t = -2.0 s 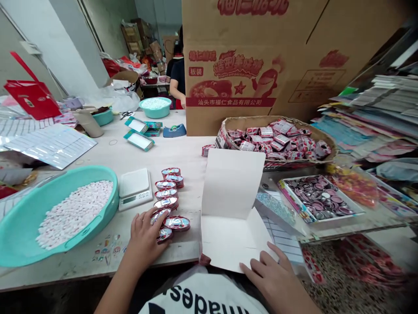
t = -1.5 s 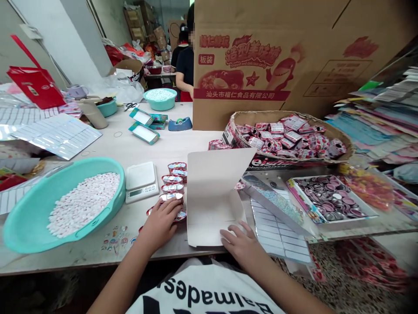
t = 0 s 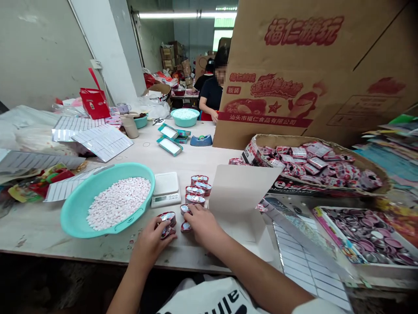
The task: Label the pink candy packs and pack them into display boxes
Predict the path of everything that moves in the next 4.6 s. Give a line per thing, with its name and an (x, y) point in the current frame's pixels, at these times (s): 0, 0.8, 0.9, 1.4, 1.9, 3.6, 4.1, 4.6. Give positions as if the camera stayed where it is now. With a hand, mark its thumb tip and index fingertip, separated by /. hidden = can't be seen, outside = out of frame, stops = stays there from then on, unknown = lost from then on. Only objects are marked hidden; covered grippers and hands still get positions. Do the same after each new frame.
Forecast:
pair of pink candy packs: (167, 225) (168, 224) (168, 225) (167, 226) (205, 222) hidden hidden (233, 218)
pair of pink candy packs: (186, 218) (182, 220) (182, 220) (183, 226) (250, 211) hidden hidden (254, 223)
left hand: (171, 234)/(170, 222) (168, 234)/(165, 215) (168, 234)/(165, 215) (164, 235)/(164, 215) (210, 233)/(204, 208) unknown
right hand: (194, 228)/(186, 218) (187, 223)/(180, 215) (187, 223)/(180, 215) (190, 235)/(183, 218) (255, 230)/(249, 201) unknown

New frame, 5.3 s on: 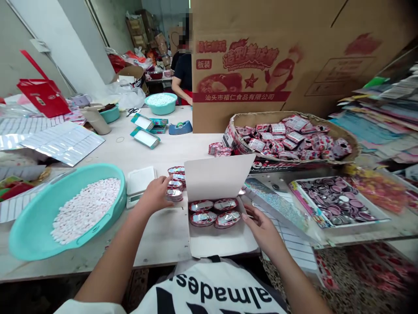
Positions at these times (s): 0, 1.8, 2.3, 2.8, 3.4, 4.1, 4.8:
pink strawberry display box: (219, 216) (210, 216) (207, 215) (217, 209) stops
pair of pink candy packs: (174, 189) (214, 240) (217, 242) stops
pink candy pack: (176, 171) hidden hidden (192, 228) (236, 225) (228, 234) (235, 232)
pink candy pack: (179, 178) hidden hidden (194, 254) (235, 241) (241, 259) (245, 255)
left hand: (171, 201)/(172, 175) (199, 222)/(202, 214) (186, 179)/(188, 172) (194, 256)/(191, 215) (227, 250)/(232, 207) (217, 247)/(219, 226) (233, 256)/(236, 211)
right hand: (241, 213)/(240, 205) (256, 224)/(251, 220) (256, 222)/(251, 220) (243, 282)/(248, 235) (235, 255)/(232, 214) (243, 267)/(229, 223) (236, 262)/(232, 218)

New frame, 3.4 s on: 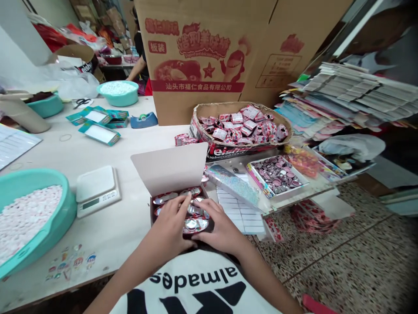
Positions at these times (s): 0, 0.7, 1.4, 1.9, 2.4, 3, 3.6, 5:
pink strawberry display box: (178, 201) (178, 201) (178, 201) (178, 201) (178, 201) (178, 201) (178, 201) (178, 210)
pink candy pack: (197, 210) (191, 221) (196, 217) (204, 220) (204, 214) (196, 215) stops
pink candy pack: (195, 225) (201, 240) (205, 236) (212, 236) (221, 238) (201, 227) (198, 223) (197, 226)
left hand: (190, 235)/(191, 195) (182, 234)/(183, 214) (197, 239)/(197, 197) (202, 237)/(204, 214) (193, 220)/(200, 217) (183, 216)/(183, 213) (174, 238)/(170, 243) (155, 211)/(145, 199)
right hand: (195, 238)/(192, 201) (204, 246)/(190, 210) (198, 244)/(193, 205) (207, 242)/(219, 216) (213, 249)/(225, 230) (198, 240)/(198, 219) (195, 236)/(191, 218) (208, 193)/(201, 187)

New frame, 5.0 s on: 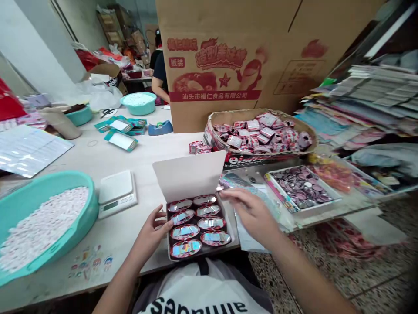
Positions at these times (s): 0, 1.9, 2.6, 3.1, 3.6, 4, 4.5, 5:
pink strawberry display box: (195, 218) (203, 233) (200, 230) (201, 228) (199, 230) stops
left hand: (172, 217)/(162, 204) (188, 247)/(197, 226) (187, 252)/(197, 239) (185, 251)/(195, 241) (186, 256)/(193, 243) (183, 255)/(184, 244) (181, 248)/(173, 247) (181, 261)/(174, 244)
right hand: (227, 202)/(220, 196) (211, 236)/(203, 223) (227, 245)/(212, 237) (239, 241)/(226, 231) (238, 245)/(225, 233) (232, 246)/(226, 234) (224, 243)/(225, 234) (225, 243)/(225, 233)

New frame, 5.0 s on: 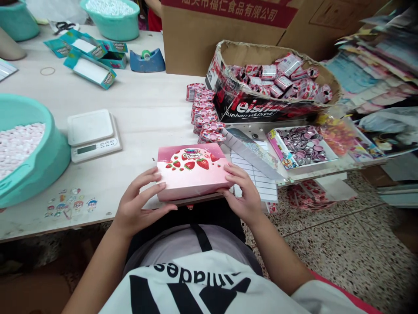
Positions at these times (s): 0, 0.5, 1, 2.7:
left hand: (172, 203)/(165, 186) (168, 196)/(167, 184) (171, 199)/(170, 190) (174, 201)/(183, 192)
right hand: (221, 189)/(225, 177) (223, 187)/(229, 174) (220, 190)/(229, 173) (225, 197)/(219, 188)

